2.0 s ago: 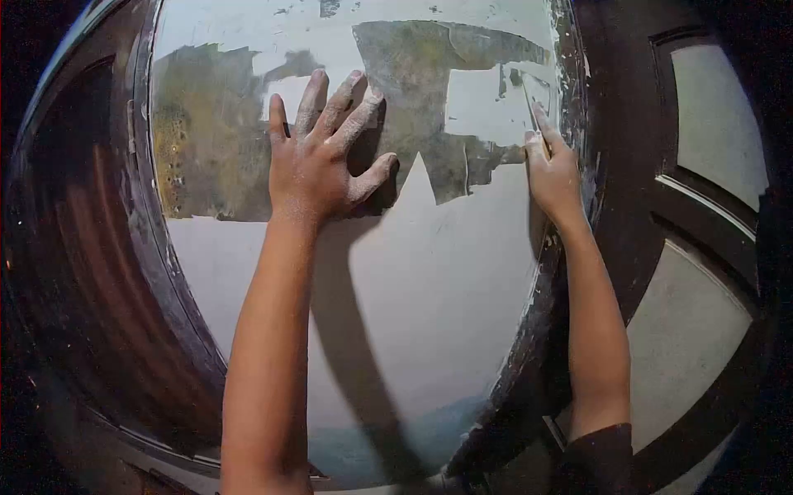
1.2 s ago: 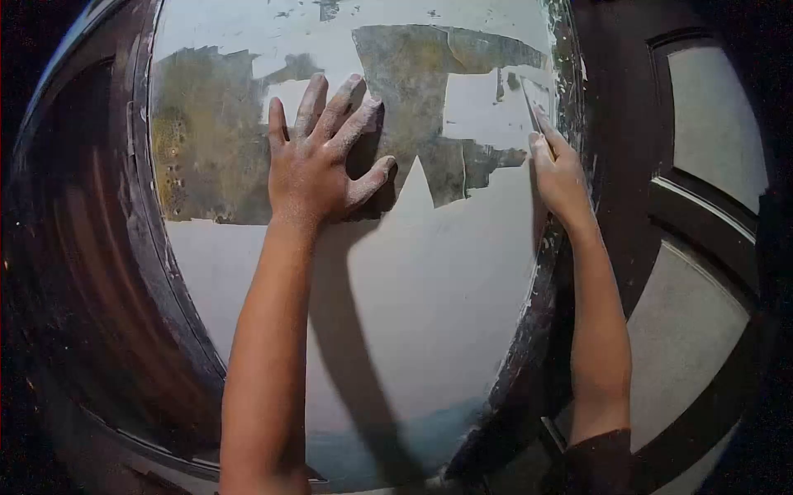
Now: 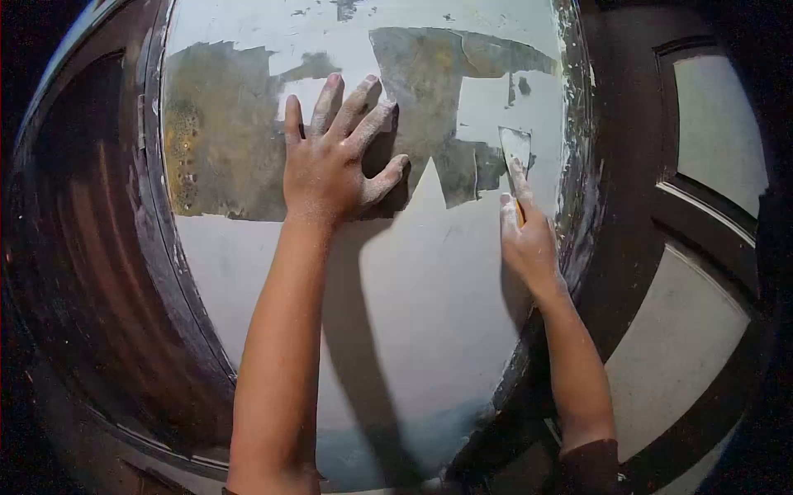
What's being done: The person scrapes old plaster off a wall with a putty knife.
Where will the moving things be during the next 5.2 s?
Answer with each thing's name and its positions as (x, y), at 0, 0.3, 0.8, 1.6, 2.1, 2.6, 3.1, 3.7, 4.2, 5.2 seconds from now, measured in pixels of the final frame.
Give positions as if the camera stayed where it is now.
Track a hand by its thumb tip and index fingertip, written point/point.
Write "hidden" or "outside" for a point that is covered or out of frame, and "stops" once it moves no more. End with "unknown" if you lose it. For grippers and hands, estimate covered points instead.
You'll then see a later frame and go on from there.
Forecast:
putty knife with yellow handle: (518, 177) (509, 158) (498, 175) (491, 164) (494, 130) (492, 128) (488, 151) (490, 144) (496, 131) (489, 170)
right hand: (509, 191)/(512, 166) (497, 180)/(506, 143) (486, 198)/(496, 156) (484, 185)/(489, 142) (484, 165)/(489, 133) (485, 161)/(489, 130) (478, 178)/(487, 136) (479, 173)/(489, 142) (487, 161)/(491, 132) (482, 195)/(487, 152)

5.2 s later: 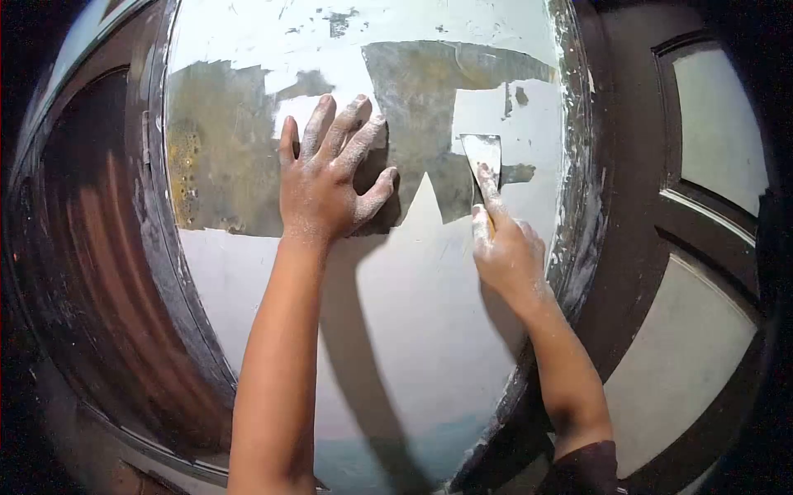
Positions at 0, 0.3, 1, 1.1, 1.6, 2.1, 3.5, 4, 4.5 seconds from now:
putty knife with yellow handle: (486, 183) (487, 159) (489, 150) (490, 145) (486, 168) (485, 197) (482, 182) (485, 166) (494, 137)
right hand: (479, 209)/(484, 165) (477, 191)/(484, 145) (482, 184)/(487, 145) (483, 180)/(487, 143) (476, 194)/(483, 156) (474, 219)/(482, 174) (476, 215)/(480, 166) (482, 207)/(485, 151) (486, 174)/(493, 135)

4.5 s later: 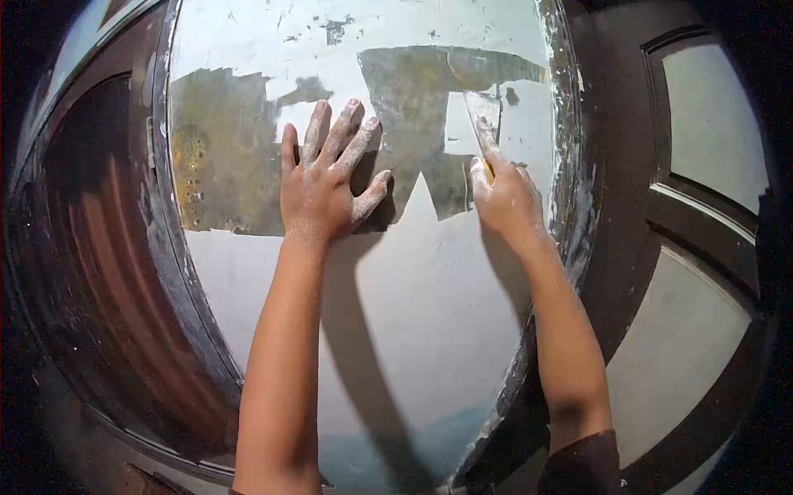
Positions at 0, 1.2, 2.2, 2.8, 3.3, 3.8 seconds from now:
putty knife with yellow handle: (486, 137) (473, 134) (474, 188) (480, 136) (467, 167) (464, 187)
left hand: (381, 174)/(373, 119) (380, 171)/(372, 120) (379, 171)/(371, 125) (378, 169)/(367, 128) (371, 177)/(364, 135) (387, 181)/(370, 141)
right hand: (478, 172)/(485, 135) (468, 167)/(471, 126) (462, 214)/(473, 177) (467, 172)/(479, 128) (460, 203)/(467, 161) (452, 227)/(460, 170)

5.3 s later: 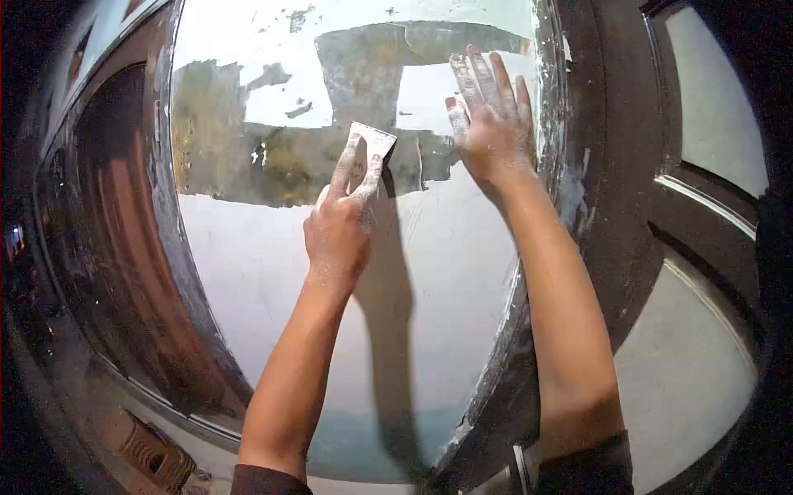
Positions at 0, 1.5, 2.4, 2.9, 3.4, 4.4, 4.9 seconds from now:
putty knife with yellow handle: (362, 170) (369, 157) (370, 142) (371, 127) (376, 102) (373, 167) (371, 156)
left hand: (353, 201)/(380, 160) (368, 201)/(380, 150) (369, 176)/(381, 149) (368, 161)/(383, 131) (374, 134)/(382, 122) (377, 213)/(388, 155) (376, 197)/(383, 161)

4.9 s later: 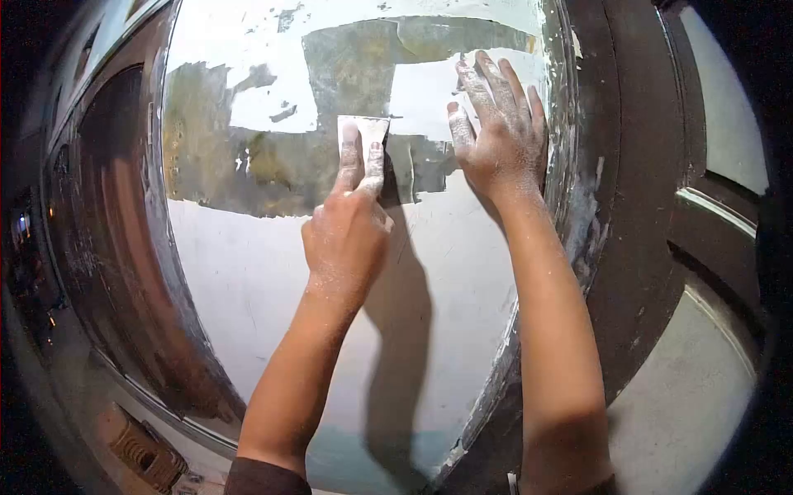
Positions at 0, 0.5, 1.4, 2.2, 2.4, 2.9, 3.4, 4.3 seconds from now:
putty knife with yellow handle: (359, 163) (360, 146) (367, 100) (364, 176) (365, 174) (366, 171) (363, 155) (369, 96)
left hand: (363, 209)/(373, 170) (361, 190)/(375, 157) (364, 134)/(376, 116) (360, 226)/(383, 160) (360, 225)/(383, 156) (363, 225)/(383, 151) (362, 201)/(381, 145) (361, 131)/(384, 104)

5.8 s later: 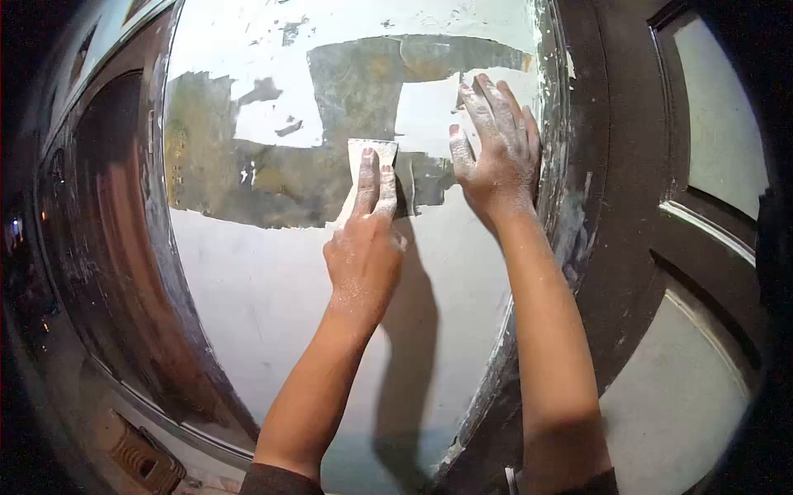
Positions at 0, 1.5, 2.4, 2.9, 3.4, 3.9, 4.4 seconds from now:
putty knife with yellow handle: (370, 184) (372, 130) (339, 132) (371, 201) (378, 199) (381, 193) (381, 193)
left hand: (375, 233)/(387, 172) (370, 168)/(387, 139) (336, 164)/(355, 115) (367, 243)/(387, 186) (383, 245)/(392, 183) (390, 239)/(394, 172) (389, 238)/(397, 177)
right hand: (457, 129)/(466, 88) (459, 129)/(467, 89) (461, 148)/(468, 96) (450, 147)/(466, 91) (448, 106)/(455, 61) (447, 107)/(456, 62) (453, 108)/(461, 63)

